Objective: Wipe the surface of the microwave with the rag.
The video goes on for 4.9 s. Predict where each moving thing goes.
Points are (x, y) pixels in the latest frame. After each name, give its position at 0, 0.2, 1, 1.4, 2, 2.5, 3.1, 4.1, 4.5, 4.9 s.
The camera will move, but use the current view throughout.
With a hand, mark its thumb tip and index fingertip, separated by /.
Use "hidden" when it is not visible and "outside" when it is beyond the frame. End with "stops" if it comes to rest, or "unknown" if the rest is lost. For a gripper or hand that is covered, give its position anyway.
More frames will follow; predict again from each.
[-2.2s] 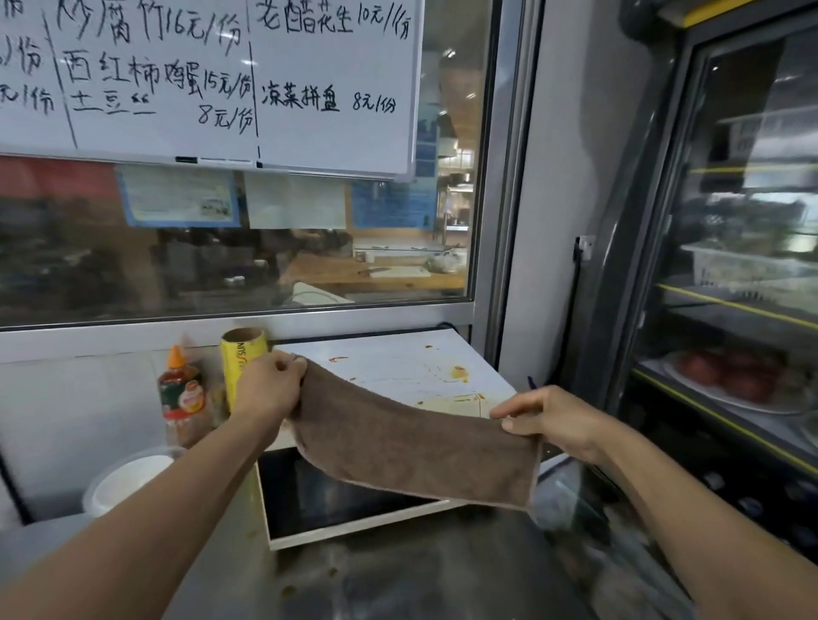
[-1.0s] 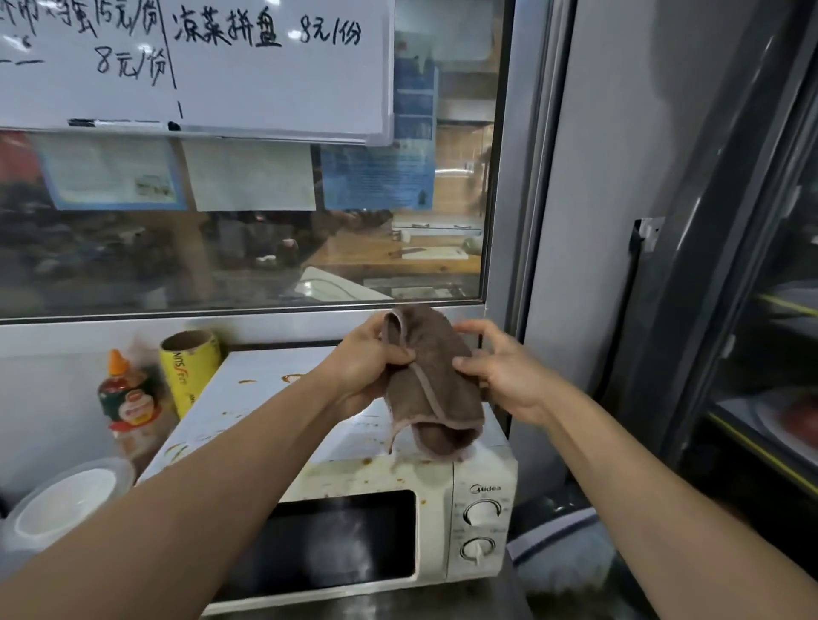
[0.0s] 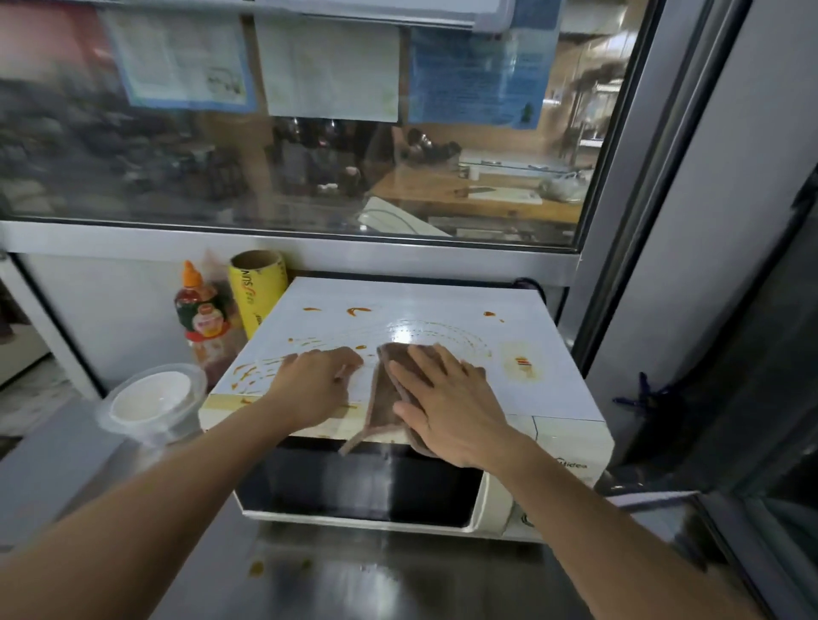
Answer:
brown rag: (394, 394) (423, 404) (456, 407) (306, 392) (251, 385) (280, 359) (346, 325) (330, 299) (271, 338) (417, 332)
left hand: (340, 371)/(360, 357) (343, 371)/(361, 361) (279, 390)/(297, 368) (241, 403)/(268, 373) (177, 416)/(193, 367) (201, 392)/(214, 344) (248, 353)/(263, 342) (271, 359)/(253, 323) (273, 360)/(243, 307) (335, 353)/(335, 319)
right hand: (398, 399)/(394, 359) (432, 443)/(420, 387) (465, 441)/(465, 388) (294, 435)/(304, 378) (244, 439)/(243, 385) (281, 359)/(287, 331) (341, 332)/(343, 305) (336, 302)/(328, 285) (284, 344)/(255, 332) (431, 334)/(413, 314)

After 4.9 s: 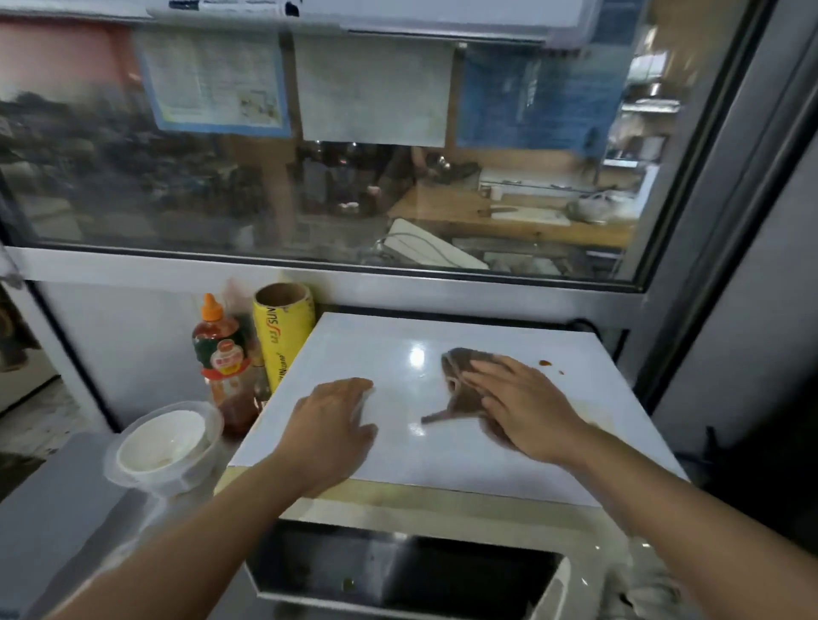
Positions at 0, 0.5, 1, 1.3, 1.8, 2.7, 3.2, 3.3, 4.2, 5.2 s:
brown rag: (467, 386) (544, 367) (570, 380) (487, 346) (532, 409) (577, 511) (627, 550) (634, 554) (517, 569) (760, 419)
left hand: (374, 413)/(374, 371) (441, 384)/(455, 363) (442, 385)/(455, 367) (399, 383)/(397, 356) (363, 414)/(367, 395) (393, 485)/(417, 460) (551, 492)/(552, 497) (611, 477)/(610, 515) (430, 451)/(400, 405) (579, 424)/(576, 387)
right hand: (483, 390)/(461, 363) (554, 376)/(547, 348) (575, 387)/(564, 355) (489, 349)/(483, 322) (542, 417)/(527, 379) (592, 559)/(588, 485) (621, 581)/(633, 493) (625, 597)/(650, 496) (609, 531)/(601, 435) (750, 433)/(799, 413)

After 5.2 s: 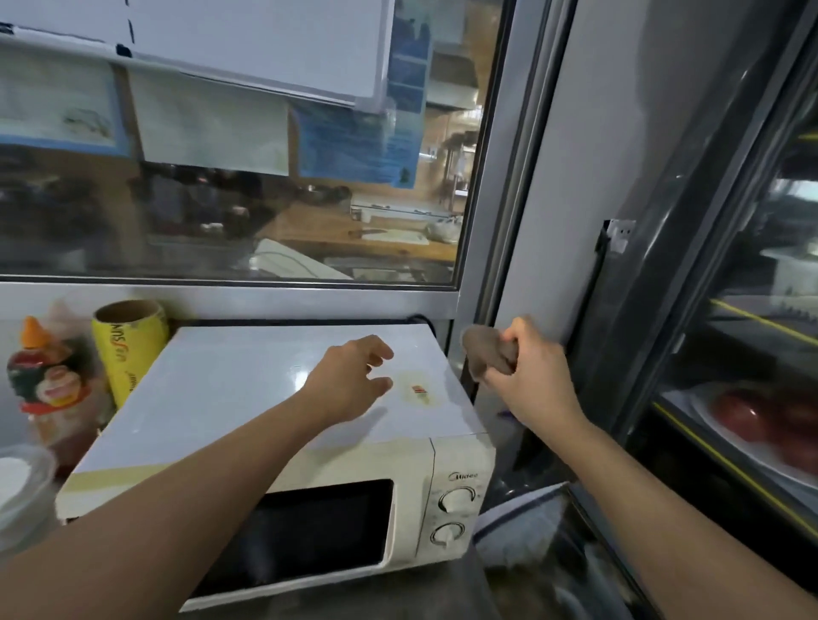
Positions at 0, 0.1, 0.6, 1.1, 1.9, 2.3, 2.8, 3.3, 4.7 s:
brown rag: (487, 353) (469, 373) (445, 386) (420, 345) (331, 361) (339, 324) (309, 339) (200, 373) (149, 371)
left hand: (391, 378)/(390, 353) (382, 379)/(384, 357) (375, 382)/(378, 358) (356, 357)/(352, 348) (278, 352)/(273, 336) (236, 367)/(233, 355) (183, 377)/(186, 354) (163, 382)/(161, 356) (96, 439)/(101, 422)
right hand: (485, 363)/(502, 345) (470, 396)/(478, 372) (433, 414)/(430, 382) (417, 363)/(409, 340) (344, 375)/(317, 356) (344, 328)/(330, 318) (328, 350)/(302, 333) (233, 380)/(191, 364) (179, 377)/(137, 368)

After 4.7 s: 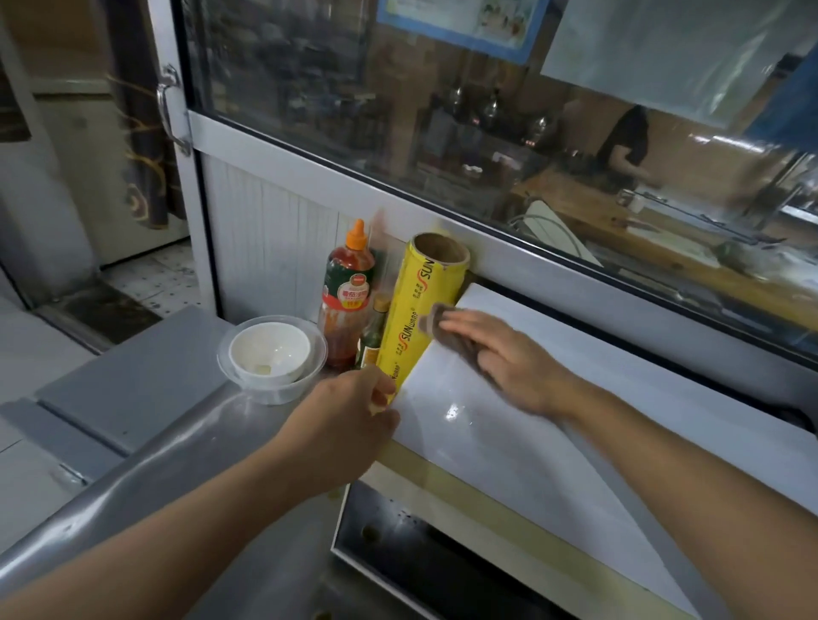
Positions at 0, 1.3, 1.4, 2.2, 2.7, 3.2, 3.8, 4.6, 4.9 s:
brown rag: (449, 330) (444, 449) (496, 465) (539, 365) (595, 446) outside (768, 516) outside outside
left hand: (396, 395)/(400, 372) (398, 440)/(405, 395) (396, 441)/(401, 396) (444, 453)/(459, 408) (442, 454)/(457, 411) (564, 506)/(581, 467) (648, 541)/(666, 508) (634, 558)/(652, 509) (614, 533)/(600, 498)
right hand: (475, 353)/(438, 321) (461, 500)/(439, 426) (513, 505)/(481, 434) (537, 389)/(517, 357) (591, 502)/(573, 432) outside (787, 549)/(741, 491) outside outside

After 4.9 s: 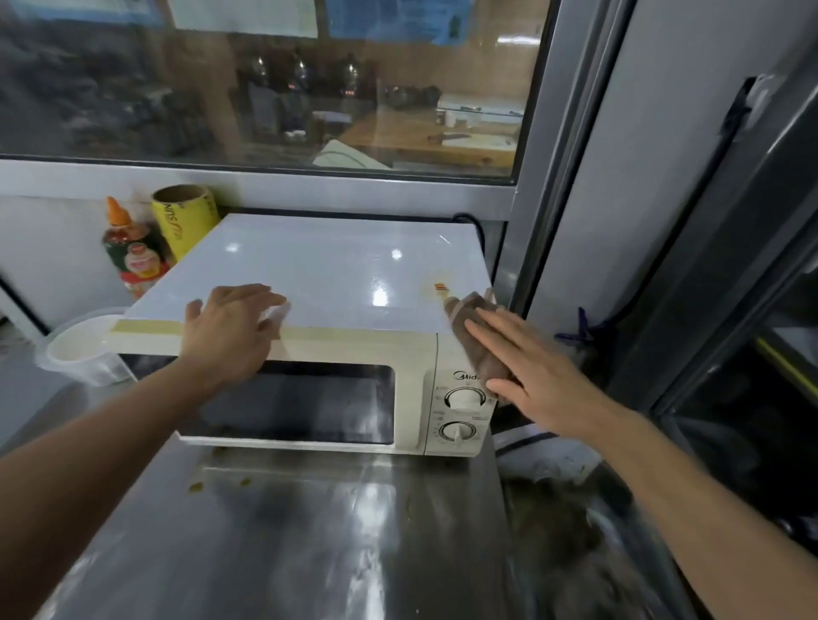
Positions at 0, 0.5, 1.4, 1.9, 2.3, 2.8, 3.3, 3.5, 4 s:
brown rag: (476, 332) (317, 317) (142, 304) (189, 315) (210, 327) (319, 319) (500, 356) (489, 354) (462, 378)
left hand: (278, 305)/(285, 296) (245, 320)/(268, 299) (84, 284)/(116, 269) (68, 285)/(106, 275) (100, 300)/(116, 264) (261, 364)/(271, 302) (349, 363)/(336, 316) (370, 362)/(351, 320) (365, 369)/(349, 322)
right hand: (482, 385)/(469, 317) (315, 379)/(313, 319) (115, 359)/(135, 306) (177, 367)/(177, 317) (201, 372)/(205, 315) (290, 369)/(309, 323) (491, 372)/(512, 335) (466, 381)/(501, 341) (442, 390)/(455, 370)

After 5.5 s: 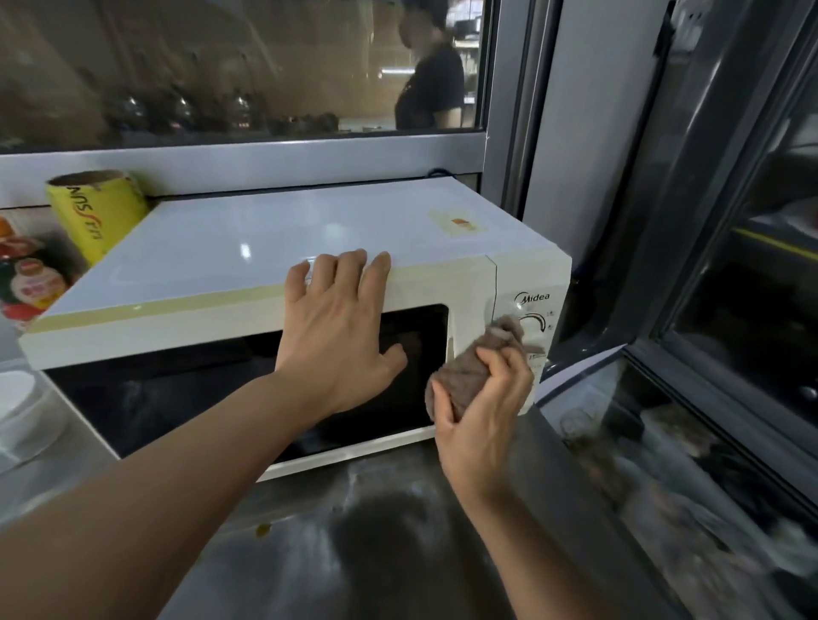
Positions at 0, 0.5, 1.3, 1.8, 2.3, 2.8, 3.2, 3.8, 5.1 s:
brown rag: (473, 371) (491, 416) (549, 329) (514, 366) (536, 363) (501, 385) (490, 412) (552, 403) (510, 403)
left hand: (401, 343)/(377, 256) (383, 353)/(373, 265) (382, 353)/(369, 268) (385, 349)/(371, 265) stops
right hand: (435, 374)/(480, 346) (472, 411)/(497, 389) (549, 304)/(568, 296) (514, 357)/(535, 342) (545, 353)/(558, 341) (500, 383)/(496, 354) (492, 425)/(487, 396) (562, 400)/(576, 381) (513, 418)/(526, 396)

